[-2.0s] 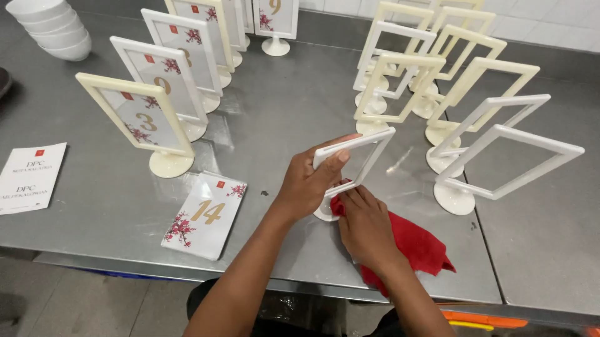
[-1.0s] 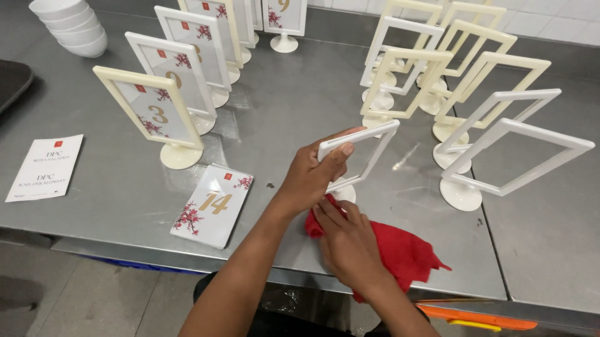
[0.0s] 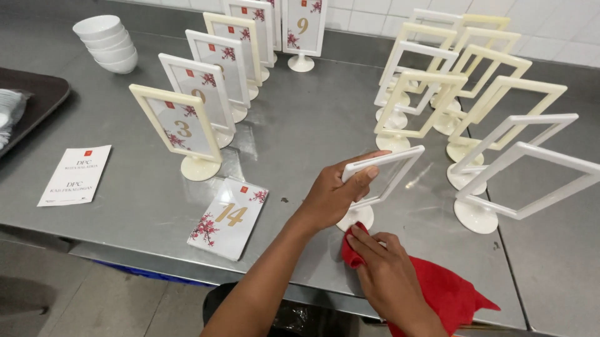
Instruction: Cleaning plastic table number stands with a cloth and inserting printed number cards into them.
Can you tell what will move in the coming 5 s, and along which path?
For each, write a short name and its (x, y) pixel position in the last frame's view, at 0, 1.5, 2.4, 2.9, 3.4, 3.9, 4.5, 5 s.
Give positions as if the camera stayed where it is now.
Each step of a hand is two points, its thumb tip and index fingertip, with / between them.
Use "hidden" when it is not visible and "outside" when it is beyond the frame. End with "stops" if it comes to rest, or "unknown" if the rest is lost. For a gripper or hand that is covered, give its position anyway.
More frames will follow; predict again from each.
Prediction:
white plastic table number stand: (377, 184) (349, 188) (345, 189) (353, 192) (358, 193) (358, 193) (341, 192) (349, 197)
red cleaning cloth: (429, 287) (438, 275) (386, 203) (383, 209) (390, 217) (389, 220) (420, 265) (413, 272)
left hand: (375, 170)/(388, 156) (363, 216)/(366, 214) (359, 241)/(348, 249) (357, 239)/(346, 250) (353, 246)/(345, 252) (354, 244)/(344, 252) (338, 235)/(344, 225) (330, 235)/(350, 208)
right hand: (360, 261)/(350, 233) (422, 242)/(413, 240) (388, 187)/(366, 165) (400, 202)/(364, 178) (387, 207)/(369, 188) (383, 210)/(368, 192) (411, 262)/(385, 225) (364, 259)/(339, 237)

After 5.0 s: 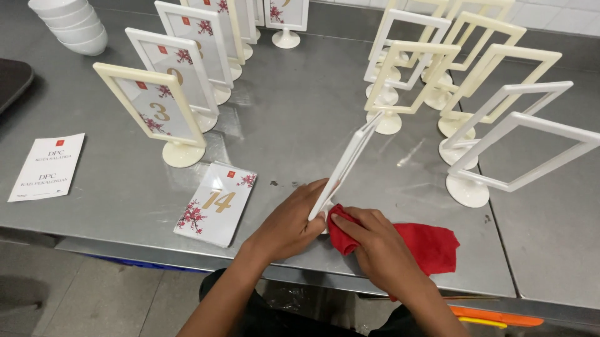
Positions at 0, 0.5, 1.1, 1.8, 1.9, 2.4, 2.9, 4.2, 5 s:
white plastic table number stand: (341, 174) (339, 158) (342, 154) (343, 156) (342, 157) (340, 158) (340, 156) (339, 154) (348, 142)
red cleaning cloth: (408, 246) (424, 233) (405, 233) (415, 226) (411, 217) (407, 222) (387, 223) (417, 237) (425, 216)
left hand: (323, 214)/(342, 185) (327, 195)/(332, 169) (321, 195)/(333, 167) (333, 194)/(340, 168) (331, 192)/(339, 178) (337, 192)/(337, 167) (335, 190)/(339, 162) (333, 193)/(338, 162) (389, 171)/(389, 154)
right hand: (359, 236)/(332, 215) (379, 210)/(358, 191) (346, 214)/(327, 202) (361, 201)/(342, 185) (349, 194)/(338, 179) (344, 216)/(336, 195) (316, 220)/(307, 213) (355, 229)/(339, 199) (439, 204)/(439, 192)

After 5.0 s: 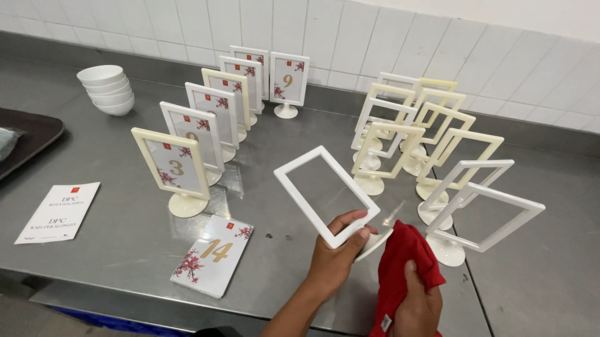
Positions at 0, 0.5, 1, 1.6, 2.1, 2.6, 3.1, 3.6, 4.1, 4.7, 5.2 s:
white plastic table number stand: (334, 203) (332, 206) (329, 198) (322, 211) (315, 197) (338, 207) (359, 222) (355, 224) (355, 215) (352, 221) (351, 225)
red cleaning cloth: (401, 271) (365, 274) (405, 278) (365, 245) (376, 291) (392, 271) (374, 282) (366, 282) (368, 282) (358, 295) (366, 294)
left hand: (368, 230)/(368, 215) (364, 226)/(366, 213) (347, 210)/(353, 200) (343, 217)/(347, 210) (339, 223)/(344, 208) (352, 251)/(359, 228) (354, 254)/(348, 234) (349, 253)/(345, 230) (348, 264)/(343, 222) (347, 265)/(352, 238) (352, 268)/(348, 256)
right hand: (412, 260)/(412, 250) (353, 274)/(366, 240) (414, 265)/(422, 230) (381, 247)/(369, 216) (377, 285)/(381, 255) (392, 240)/(384, 218) (374, 250)/(369, 239) (366, 254)/(367, 228) (357, 253)/(350, 235) (352, 268)/(346, 260) (361, 272)/(356, 264)

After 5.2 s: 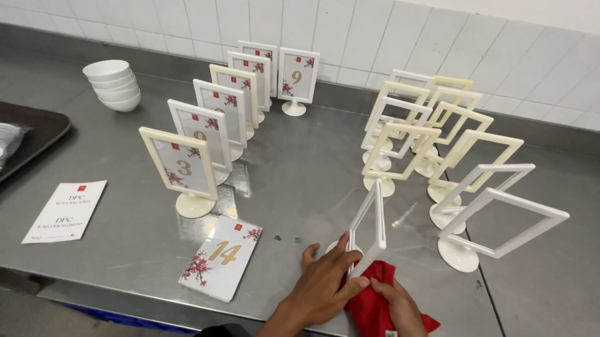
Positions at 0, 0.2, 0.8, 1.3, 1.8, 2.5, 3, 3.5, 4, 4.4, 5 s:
white plastic table number stand: (365, 231) (362, 228) (352, 221) stops
red cleaning cloth: (380, 301) (372, 300) (435, 284) (412, 294) (413, 294) (413, 294) (413, 294) (414, 297) (478, 294) (438, 313) (422, 313)
clear plastic sheet: hidden hidden hidden hidden (215, 252) (373, 291) (327, 292) (321, 303) (355, 287) hidden hidden
left hand: (366, 276)/(360, 262) (360, 268)/(364, 249) (325, 246)/(330, 237) (224, 256)/(201, 250) (216, 244)/(197, 248) (377, 274)/(364, 270) (309, 300)/(339, 263) (313, 294)/(340, 272) (337, 258)/(368, 241) (387, 256)/(415, 240) (364, 255)/(405, 247)
right hand: (373, 278)/(367, 268) (368, 274)/(361, 267) (412, 286)/(409, 271) (395, 318)/(382, 291) (391, 324)/(395, 284) (389, 302)/(383, 291) (408, 320)/(401, 291) outside/(379, 293) (490, 286)/(474, 280) (408, 336)/(415, 298) (376, 333)/(378, 291)

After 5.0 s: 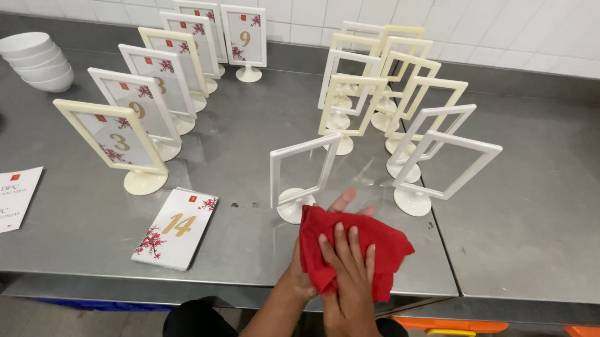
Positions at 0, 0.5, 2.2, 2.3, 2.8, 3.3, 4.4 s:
red cleaning cloth: (354, 248) (351, 240) (449, 261) (376, 238) (363, 229) (371, 233) (453, 236)
clear plastic sheet: hidden hidden (330, 242) hidden hidden hidden (332, 229)
left hand: (309, 205)/(351, 194) (308, 204)/(336, 188) (347, 227)/(351, 197) (351, 213)/(374, 216) (318, 205)/(349, 195) (323, 205)/(351, 196) (314, 197)/(346, 184)
right hand: (321, 274)/(322, 236) (329, 271)/(325, 224) (451, 266)/(454, 258) (376, 264)/(387, 226) (339, 234)/(338, 204) (344, 232)/(342, 204) (449, 231)/(477, 229)

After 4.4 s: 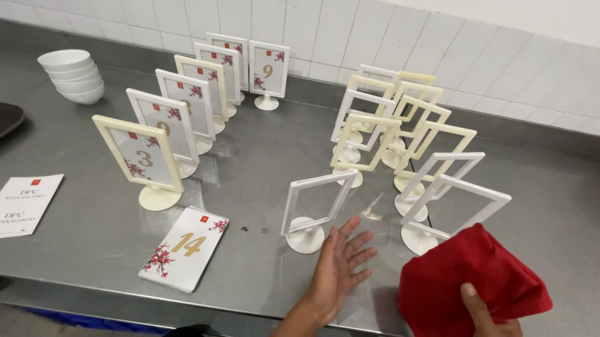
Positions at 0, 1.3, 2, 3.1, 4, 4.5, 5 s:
red cleaning cloth: (469, 281) (495, 272) (358, 283) stops
clear plastic sheet: (345, 262) (306, 273) (362, 276) (334, 196) (324, 197) (317, 199) (317, 204)
left hand: (331, 229)/(360, 218) (296, 257)/(323, 233) (325, 261)/(350, 235) (286, 199)/(302, 193) (302, 195)/(302, 194) (293, 221)/(292, 216) (284, 231)/(279, 204)
right hand: (462, 275)/(489, 275) (456, 255)/(468, 223) (352, 299)/(353, 295) (343, 170)/(344, 164) (333, 183)/(328, 174) (339, 180)/(333, 162) (340, 186)/(333, 172)

